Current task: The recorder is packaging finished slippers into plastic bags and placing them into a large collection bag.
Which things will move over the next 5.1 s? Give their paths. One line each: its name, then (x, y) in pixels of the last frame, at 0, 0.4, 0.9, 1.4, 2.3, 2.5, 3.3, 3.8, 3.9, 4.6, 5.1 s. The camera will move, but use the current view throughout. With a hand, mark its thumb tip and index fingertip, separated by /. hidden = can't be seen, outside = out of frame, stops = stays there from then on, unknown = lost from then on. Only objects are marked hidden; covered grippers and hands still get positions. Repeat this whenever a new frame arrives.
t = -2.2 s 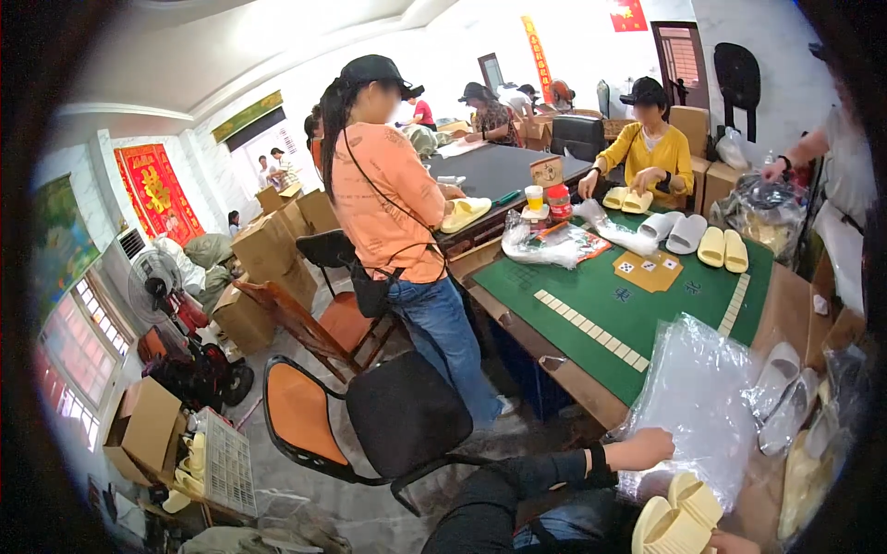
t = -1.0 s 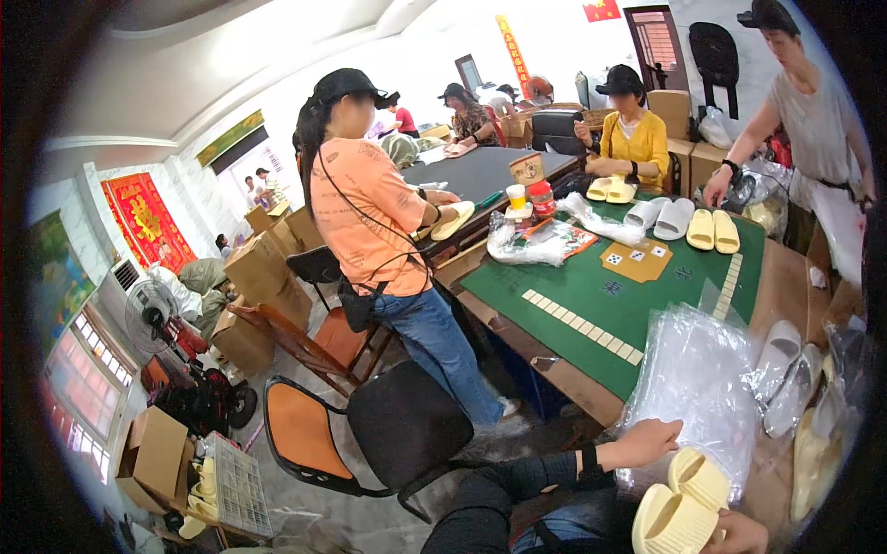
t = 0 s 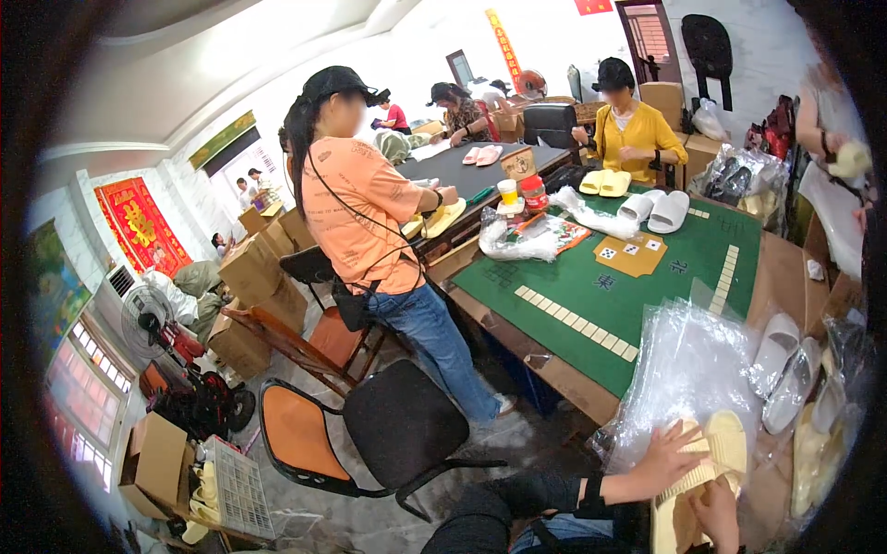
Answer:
pair of yellow slippers: (700, 474) (711, 434) (718, 417) (707, 424) (700, 404) (702, 403) (712, 402) (703, 383) (710, 385) (710, 387) (718, 392)
clear plastic bag: (687, 395) (687, 393) (687, 394) (694, 394) (689, 399) (693, 400) (702, 405) (693, 399) (699, 402) stops
left hand: (691, 466)/(704, 455) (701, 487)/(717, 475) (701, 471)/(711, 452) (674, 422)/(671, 402) (665, 453)/(672, 443) (664, 451)/(675, 443) (664, 456)/(678, 452) (655, 459)/(660, 459) (656, 459)/(661, 463) (643, 456)/(650, 460) (653, 462)/(661, 465)
right hand: (694, 504)/(704, 491) (703, 459)/(709, 445) (705, 423)/(711, 408) (710, 434)/(711, 426) (684, 439)/(692, 415) (667, 483)/(681, 442) (689, 495)/(714, 447) (696, 454)/(712, 431) (708, 452)/(723, 432) (655, 463)/(670, 440) (670, 483)/(700, 418)

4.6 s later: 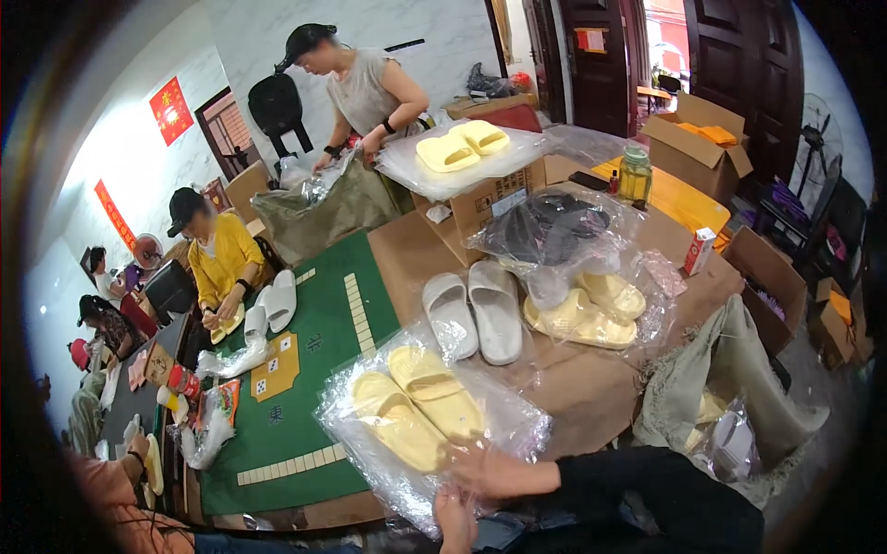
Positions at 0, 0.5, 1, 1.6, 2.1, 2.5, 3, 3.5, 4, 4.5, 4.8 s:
pair of yellow slippers: (419, 407) (422, 413) (427, 424) (412, 289) (468, 310) stops
clear plastic bag: (427, 420) (428, 422) (426, 429) (405, 296) (466, 315) (467, 318) stops
pair of yellow slippers: (151, 467) (151, 467) (151, 467) (151, 467) hidden hidden hidden hidden (315, 449) (379, 439) (377, 444)
left hand: (449, 485)/(458, 479) (458, 483)/(467, 476) (472, 497)/(476, 487) (445, 491)/(439, 478) (411, 489)/(382, 479) (402, 489)/(378, 475) (384, 475)/(370, 455) (348, 468)/(336, 453) (338, 488)/(322, 472) (386, 467)/(364, 436) (372, 450)/(349, 429)
right hand: (459, 485)/(443, 465) (483, 487)/(434, 440) (482, 453)/(451, 438) (492, 335)/(485, 299) (502, 383)/(491, 366) (492, 402)/(480, 371) (493, 415)/(480, 376) (500, 368)/(508, 344) (472, 464)/(456, 446) (477, 478)/(469, 463) (478, 482)/(466, 467)

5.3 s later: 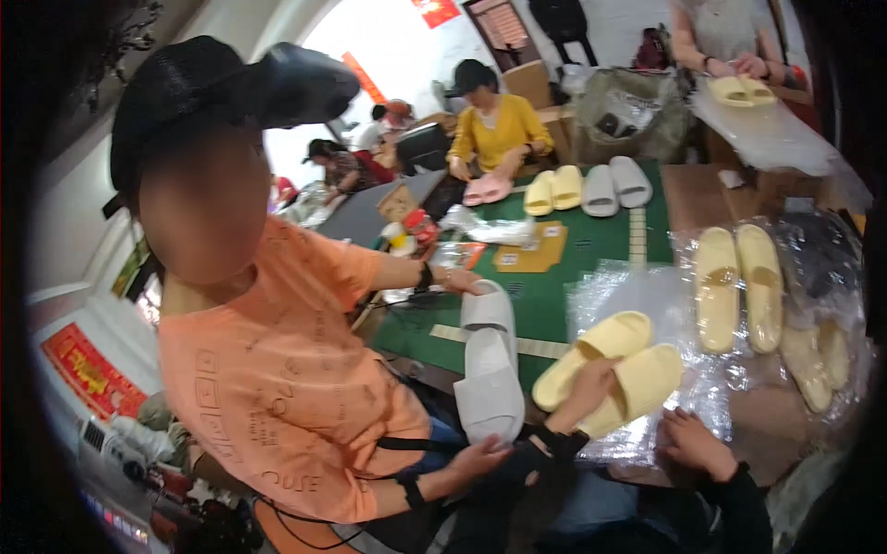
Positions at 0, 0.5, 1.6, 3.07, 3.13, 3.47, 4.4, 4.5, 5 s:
pair of yellow slippers: (610, 374) (636, 389) (647, 363) (675, 362) (676, 365) (680, 366) (676, 471) (678, 475) (665, 495)
left hand: (611, 374)/(619, 356) (634, 387)/(637, 360) (612, 429)/(602, 402) (625, 434)/(617, 409) (626, 435)/(619, 410) (621, 439)/(621, 414) (516, 379)/(519, 371) (583, 423)/(590, 410) (626, 428)/(626, 421)
right hand: (663, 450)/(661, 426) (656, 450)/(649, 426) (678, 435)/(691, 396) (660, 397)/(667, 380) (656, 397)/(663, 375) (650, 390)/(662, 365) (678, 523)/(658, 501) (681, 524)/(661, 499) (675, 530)/(653, 511)

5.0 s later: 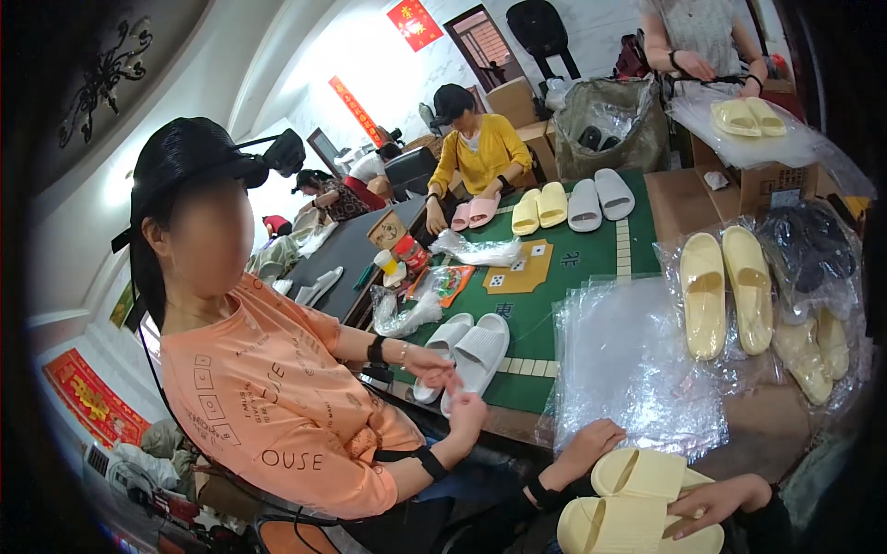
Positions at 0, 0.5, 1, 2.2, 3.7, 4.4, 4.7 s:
pair of yellow slippers: (642, 510) (656, 485) (692, 460) (648, 425) (623, 393) (624, 385) (623, 379)
clear plastic bag: (638, 370) (636, 363) (638, 364) (641, 386) (624, 398) (627, 394) (626, 389)
left hand: (622, 439)/(621, 432) (617, 432)/(619, 426) (627, 438)/(633, 433) (660, 470)/(669, 459) (624, 486)/(625, 458) (628, 496)/(622, 492) (620, 484)/(595, 460)
right hand: (676, 537)/(653, 520) (670, 517)/(662, 502) (684, 497)/(688, 485) (642, 452)/(644, 424) (670, 443)/(669, 418) (630, 484)/(623, 465) (631, 491)/(622, 469)

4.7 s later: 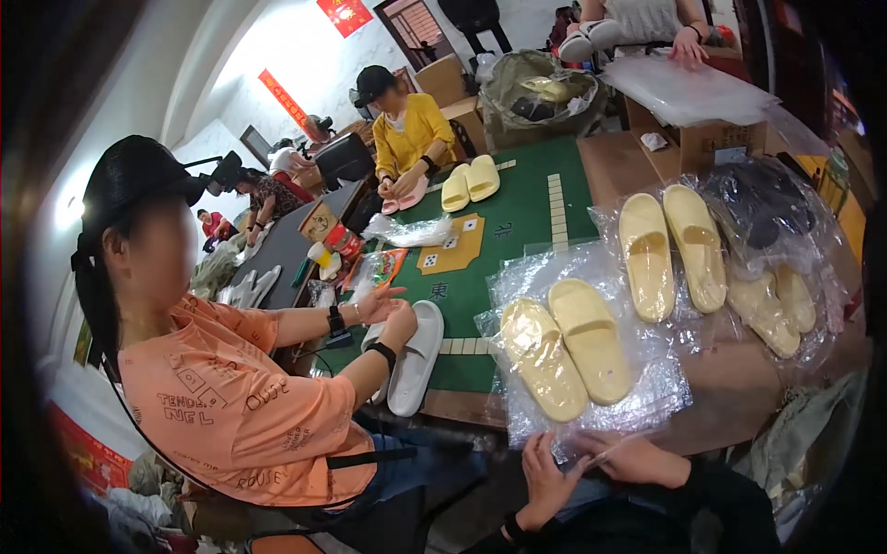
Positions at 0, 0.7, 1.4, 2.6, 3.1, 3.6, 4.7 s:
pair of yellow slippers: (567, 350) (582, 356) (641, 201) (689, 211) stops
clear plastic bag: (572, 360) (579, 366) (630, 210) (689, 222) stops
left hand: (583, 457)/(550, 436) (564, 437)/(567, 438) (590, 440)/(588, 423) (565, 417)/(558, 394) (545, 413)/(534, 390) unknown
right hand: (594, 464)/(581, 442) (603, 418)/(599, 364) (699, 275)/(699, 258) (606, 418)/(599, 374) (626, 424)/(626, 390) (615, 428)/(619, 394) (613, 427)/(619, 394)

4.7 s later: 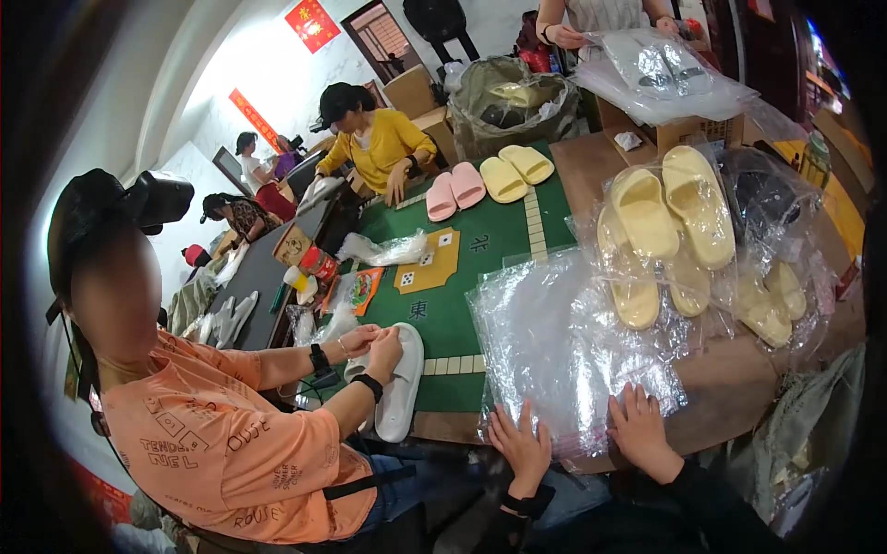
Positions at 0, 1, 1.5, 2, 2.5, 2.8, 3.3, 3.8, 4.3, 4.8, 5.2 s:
pair of light gray slippers: (388, 379) (388, 379) (388, 379) (388, 379) (388, 379) (388, 379) (487, 358) (497, 375) (580, 400) (617, 378) (600, 381)
left hand: (542, 424)/(526, 404) (543, 423)/(529, 401) (544, 423)/(529, 401) (543, 423)/(529, 401) (544, 423)/(529, 402) (535, 428)/(524, 411) (482, 371)/(462, 346) (471, 372)/(460, 375) (532, 390)/(532, 400) (566, 406)/(562, 390) (538, 438)/(523, 421)

